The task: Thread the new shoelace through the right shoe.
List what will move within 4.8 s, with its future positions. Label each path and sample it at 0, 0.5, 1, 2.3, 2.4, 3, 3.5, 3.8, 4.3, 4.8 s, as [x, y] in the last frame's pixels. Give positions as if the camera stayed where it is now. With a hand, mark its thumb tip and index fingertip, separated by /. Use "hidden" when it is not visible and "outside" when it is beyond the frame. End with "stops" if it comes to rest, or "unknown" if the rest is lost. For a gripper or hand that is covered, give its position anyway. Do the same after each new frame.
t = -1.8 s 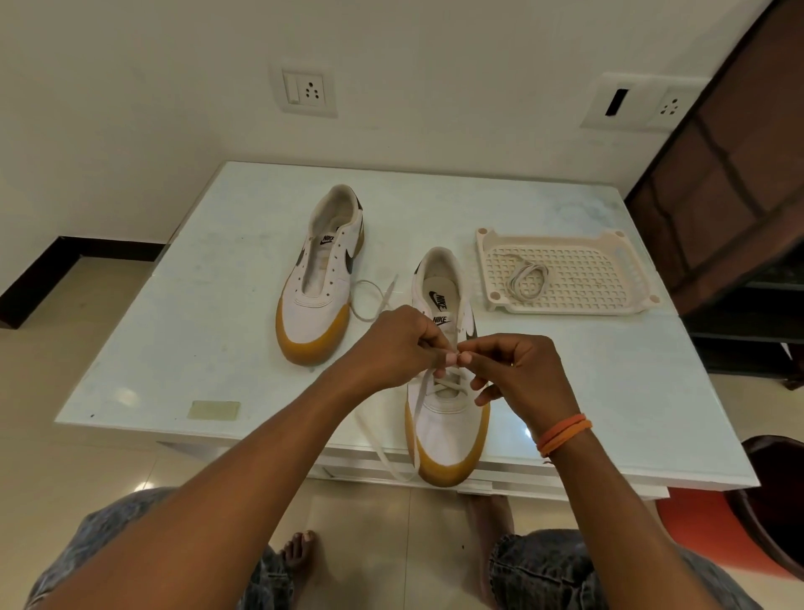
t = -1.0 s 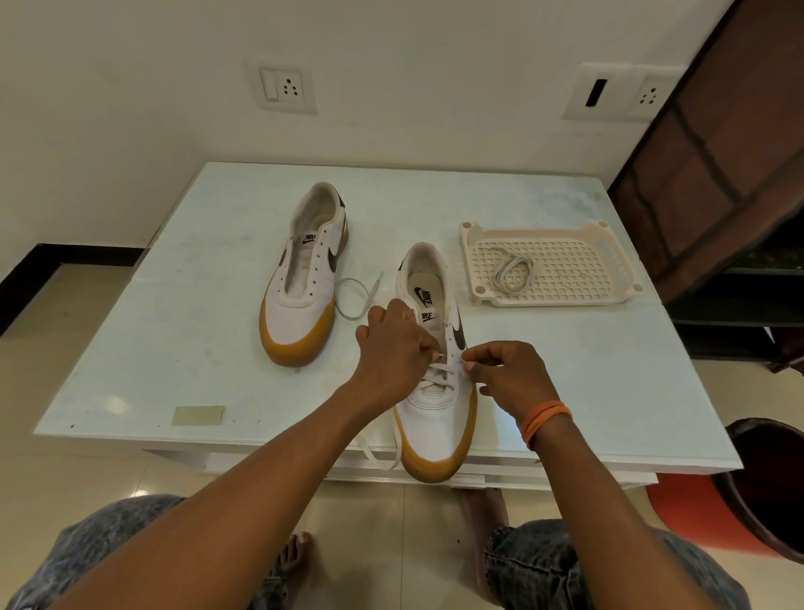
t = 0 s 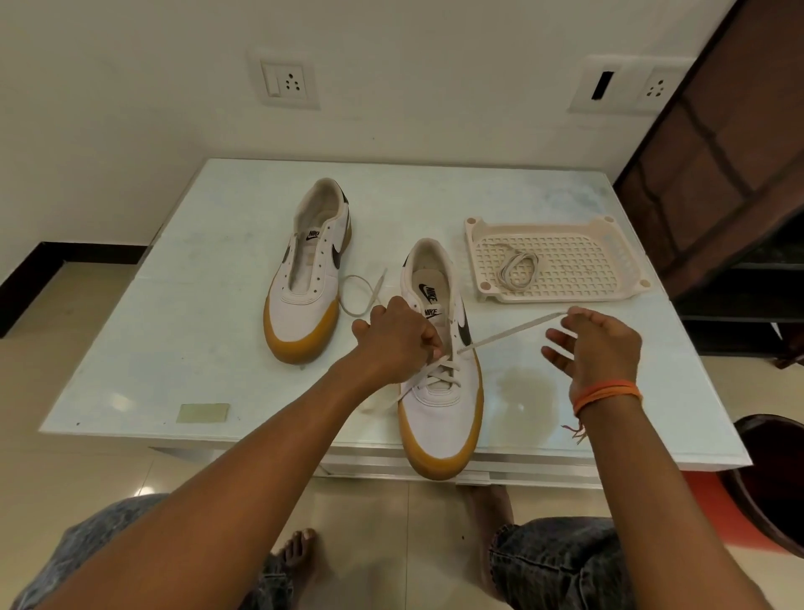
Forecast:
white shoelace: [460, 352] [440, 367] [445, 365] [456, 355] [456, 355] [421, 345] [415, 345] [412, 353] [403, 360] [394, 380]
left hand: [437, 347]/[444, 346] [387, 334]/[436, 309] [389, 329]/[435, 310] [400, 328]/[433, 313] [408, 330]/[425, 299] [433, 331]/[425, 353] [428, 334]/[422, 349] [432, 335]/[423, 353] [423, 326]/[412, 345] [351, 272]/[356, 280]
right hand: [568, 318]/[566, 311] [463, 354]/[469, 355] [479, 358]/[485, 327] [515, 324]/[518, 321] [505, 325]/[517, 314] [412, 364]/[411, 356] [423, 347]/[425, 318] [431, 336]/[417, 314] [414, 347]/[410, 353] [389, 386]/[383, 356]

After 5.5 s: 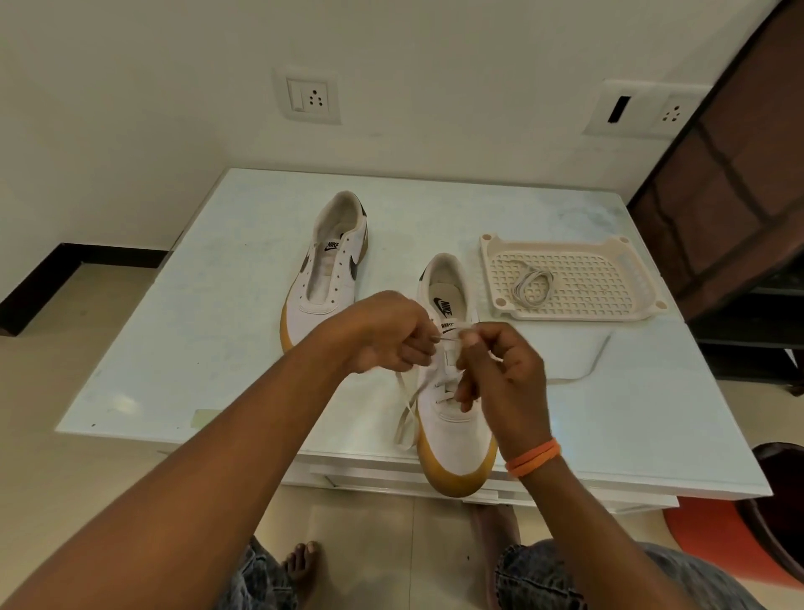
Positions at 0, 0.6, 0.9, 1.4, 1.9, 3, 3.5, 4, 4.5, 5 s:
white shoelace: [440, 369] [438, 360] [440, 368] [444, 366] [458, 382] [465, 379] [465, 376] [462, 369] stops
left hand: [425, 338]/[434, 349] [340, 320]/[333, 318] [424, 310]/[421, 313] [456, 331]/[453, 339] [432, 357]/[443, 346] [465, 345]/[461, 337] [466, 345]/[466, 341] [431, 323]/[459, 317] [412, 325]/[451, 307] [412, 324]/[453, 309]
right hand: [476, 335]/[466, 339] [453, 356]/[454, 365] [448, 358]/[448, 371] [449, 361]/[446, 367] [496, 349]/[492, 351] [486, 348]/[485, 353] [482, 350]/[481, 352] [560, 332]/[554, 325] [520, 332]/[524, 324] [473, 350]/[481, 346]

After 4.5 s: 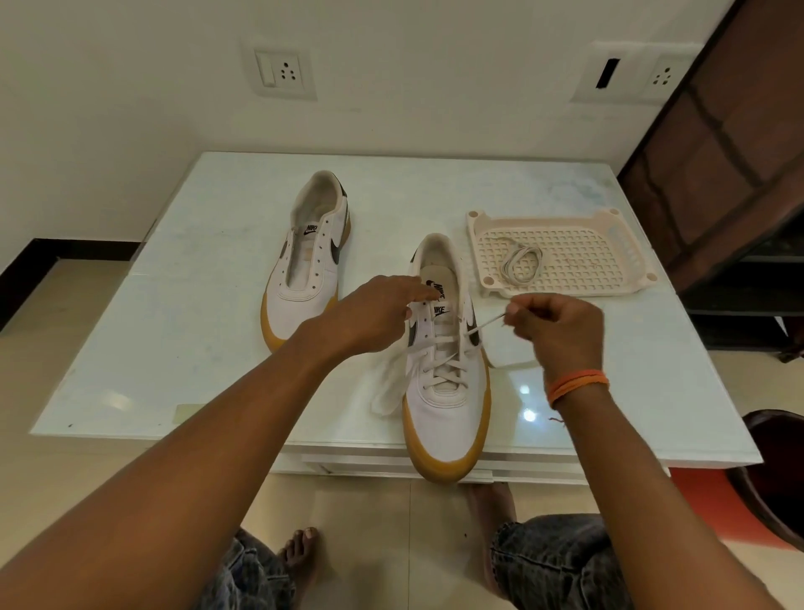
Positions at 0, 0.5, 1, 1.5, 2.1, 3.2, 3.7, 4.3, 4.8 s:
white shoelace: [450, 352] [447, 353] [458, 348] [455, 347] [454, 353] [485, 345] [503, 359] [483, 354] [460, 345]
left hand: [396, 308]/[436, 288] [396, 307]/[438, 290] [402, 305]/[437, 290] [399, 304]/[436, 291] [449, 331]/[452, 320] [445, 321]/[439, 319] [476, 336]/[485, 322] [409, 285]/[416, 275] [411, 313]/[413, 318]
right hand: [508, 310]/[511, 302] [460, 332]/[468, 326] [511, 303]/[523, 290] [495, 321]/[497, 326] [472, 332]/[475, 317] [549, 314]/[565, 314] [544, 407]/[546, 408] [580, 332]/[585, 343] [478, 312]/[475, 315]

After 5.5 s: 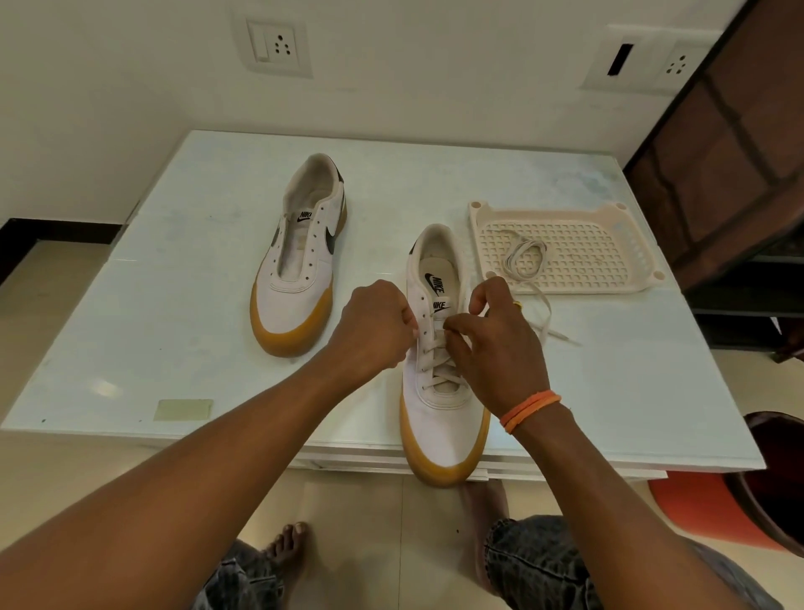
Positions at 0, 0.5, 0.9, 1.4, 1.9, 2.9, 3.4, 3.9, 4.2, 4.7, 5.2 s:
white shoelace: [441, 356] [434, 355] [441, 345] [439, 345] [444, 352] [458, 344] [459, 342] [459, 341] [458, 343] [450, 344] [444, 342]
left hand: [413, 333]/[413, 335] [419, 337]/[417, 337] [377, 312]/[372, 315] [364, 313]/[356, 286] [421, 336]/[414, 332] [394, 334]/[399, 338] [396, 325]/[402, 330] [396, 327]/[402, 332] [417, 328]/[408, 333] [396, 316]/[394, 321] [397, 325]/[388, 307]
right hand: [450, 330]/[455, 338] [429, 335]/[429, 332] [488, 320]/[444, 318] [491, 319]/[454, 297] [450, 356]/[460, 353] [525, 338]/[517, 339] [534, 326]/[522, 312] [526, 339]/[520, 311] [528, 332]/[517, 335] [450, 364]/[494, 383] [450, 362]/[484, 382]

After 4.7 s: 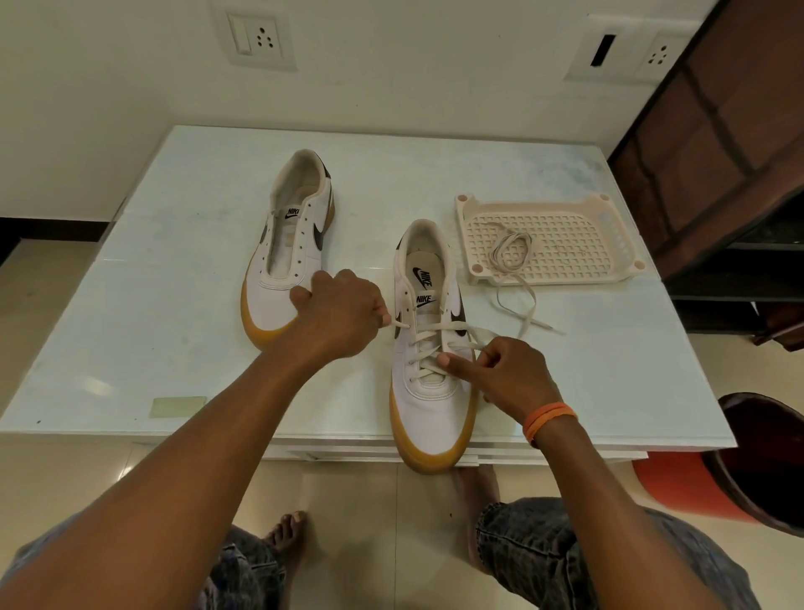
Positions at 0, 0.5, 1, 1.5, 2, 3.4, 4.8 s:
white shoelace: [437, 337] [431, 335] [427, 337] [434, 340] [456, 344] [431, 332] [424, 335]
left hand: [385, 311]/[383, 316] [386, 320]/[377, 303] [350, 314]/[350, 316] [397, 306]/[397, 293] [420, 307]/[424, 298] [395, 305]/[407, 301] [384, 300]/[396, 305]
right hand: [437, 357]/[480, 374] [438, 355]/[471, 373] [437, 356]/[467, 369] [488, 372]/[496, 345] [554, 345]/[550, 337] [445, 302]/[437, 283] [455, 304]/[429, 280]

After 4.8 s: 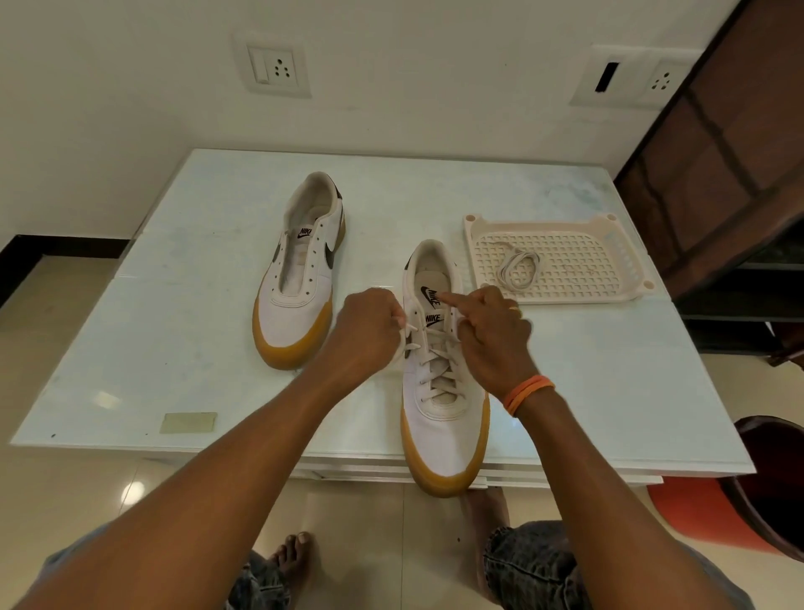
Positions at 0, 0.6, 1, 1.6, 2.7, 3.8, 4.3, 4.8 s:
white shoelace: [433, 353] [438, 354] [444, 358] [422, 348] [429, 360] [351, 343] [394, 333] [432, 357]
left hand: [394, 318]/[405, 323] [402, 311]/[398, 300] [430, 327]/[421, 327] [302, 279]/[289, 263] [412, 349]/[392, 339] [368, 299]/[373, 305] [395, 298]/[417, 294] [431, 295]/[431, 300]
right hand: [464, 322]/[438, 298] [507, 326]/[458, 297] [499, 326]/[463, 322] [497, 329]/[462, 320] [478, 324]/[452, 308] [367, 362]/[370, 308] [394, 336]/[385, 335] [497, 305]/[491, 295]

